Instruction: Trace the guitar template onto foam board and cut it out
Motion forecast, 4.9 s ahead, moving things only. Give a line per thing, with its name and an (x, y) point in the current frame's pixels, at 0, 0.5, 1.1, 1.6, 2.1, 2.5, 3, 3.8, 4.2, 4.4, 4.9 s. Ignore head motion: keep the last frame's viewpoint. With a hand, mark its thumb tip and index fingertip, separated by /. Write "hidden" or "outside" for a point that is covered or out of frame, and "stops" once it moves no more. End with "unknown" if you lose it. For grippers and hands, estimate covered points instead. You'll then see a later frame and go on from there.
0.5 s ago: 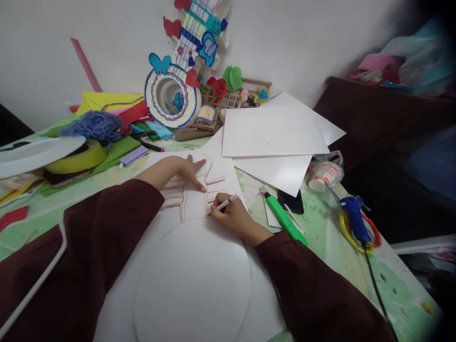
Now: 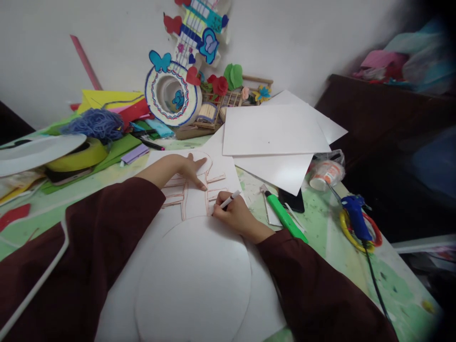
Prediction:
left hand: (202, 188)/(206, 156) (203, 188)/(207, 156) (202, 189)/(206, 155) (201, 189)/(207, 153) (204, 231)/(210, 186) stops

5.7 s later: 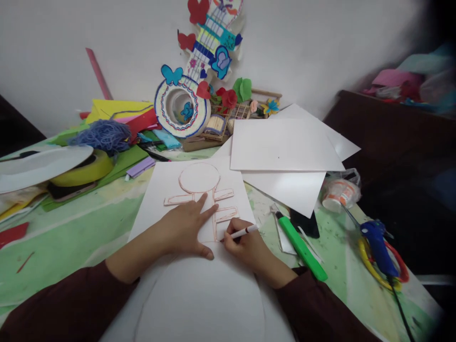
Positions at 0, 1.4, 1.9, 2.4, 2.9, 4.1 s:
white marker with red-brown tip: (240, 233) (244, 234) (277, 279) outside outside (243, 224)
white guitar-shaped template: (200, 266) (200, 266) (200, 266) (200, 266) (200, 266) (195, 246)
large white foam board sheet: (196, 266) (196, 266) (196, 266) (196, 266) (196, 266) (183, 244)
left hand: (211, 260)/(216, 205) (222, 254)/(217, 205) (221, 255)/(217, 205) (220, 254)/(218, 205) (219, 254)/(218, 205) (209, 230)/(202, 191)
right hand: (227, 236)/(231, 240) (231, 239)/(237, 243) (259, 271)/(263, 281) (272, 323)/(277, 341) outside (248, 221)/(244, 211)

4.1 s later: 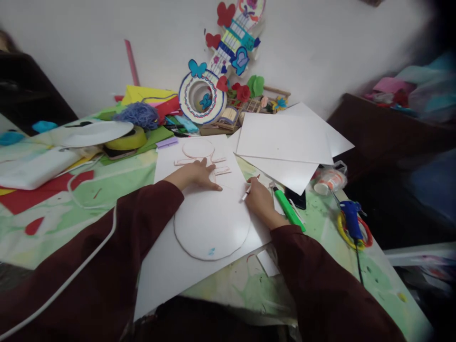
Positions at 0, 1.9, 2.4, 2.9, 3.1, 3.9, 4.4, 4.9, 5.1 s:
white marker with red-brown tip: (247, 192) (202, 168) (200, 170) (203, 173) (204, 173) (205, 178) (201, 181) (193, 190) (191, 193)
left hand: (221, 191)/(215, 166) (201, 170)/(206, 165) (202, 170)/(206, 165) (199, 172)/(205, 167) (198, 173)/(205, 168) (197, 183)/(211, 165) stops
right hand: (251, 189)/(248, 183) (193, 168)/(197, 173) (192, 170)/(196, 175) (196, 174)/(199, 178) (198, 177)/(200, 180) (197, 180)/(200, 185) (192, 183)/(196, 187) (183, 193)/(185, 194) (180, 198)/(182, 199)

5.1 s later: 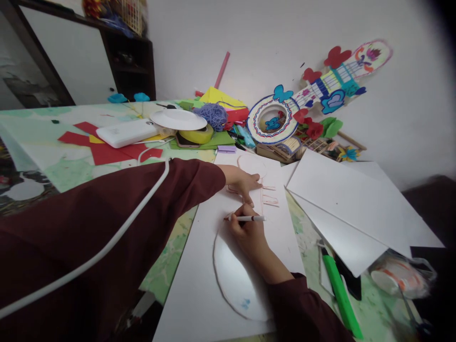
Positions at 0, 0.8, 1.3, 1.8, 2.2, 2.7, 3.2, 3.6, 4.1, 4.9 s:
white marker with red-brown tip: (245, 219) (239, 255) (248, 291) (259, 311) (252, 303) (242, 298) (267, 328) (311, 329) (321, 279) (312, 245)
left hand: (248, 207)/(264, 187) (248, 208)/(264, 189) (248, 207)/(264, 187) (252, 211)/(264, 187) (259, 211)/(263, 188) (256, 231)/(263, 190) (254, 231)/(263, 191) (252, 229)/(262, 191) stops
right hand: (232, 217)/(234, 221) (222, 252)/(225, 256) (227, 283)/(230, 289) (236, 303)/(241, 311) (237, 304)/(241, 307) (234, 306)/(238, 303) (256, 332)/(262, 330) (298, 333)/(309, 339) (311, 284)/(316, 289) (303, 251)/(310, 260)

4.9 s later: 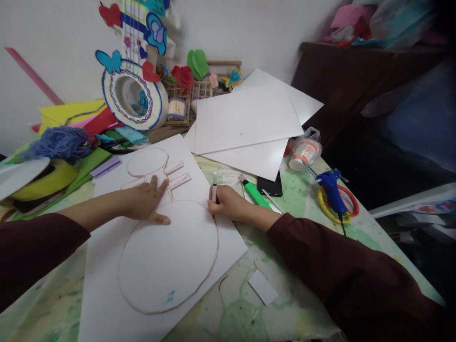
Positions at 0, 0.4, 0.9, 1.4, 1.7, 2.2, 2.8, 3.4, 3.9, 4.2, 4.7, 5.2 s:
white marker with red-brown tip: (214, 194) (203, 185) (195, 178) (179, 178) (177, 183) (186, 212) (195, 215) (319, 116) (287, 129) (265, 138) (219, 229) (229, 236)
white guitar-shaped template: (166, 228) (166, 228) (166, 228) (166, 228) (166, 228) (165, 228) (160, 235) (269, 108) (256, 133) (253, 128) stops
left hand: (169, 220)/(165, 179) (170, 221)/(166, 179) (171, 221)/(167, 179) (170, 223)/(166, 179) (169, 223)/(167, 179) (169, 222)/(164, 178) (126, 219)/(132, 217) (92, 205)/(93, 206) (103, 199)/(99, 202) (76, 181)/(80, 184) (199, 216)/(203, 224) (195, 231)/(205, 224)
right hand: (211, 204)/(217, 208) (202, 195)/(209, 194) (189, 186)/(195, 190) (173, 188)/(179, 192) (169, 189)/(175, 191) (176, 216)/(182, 205) (174, 242)/(189, 200) (278, 120)/(311, 107) (261, 141)/(287, 125) (239, 140)/(269, 120) (204, 224)/(201, 220) (213, 222)/(207, 222)

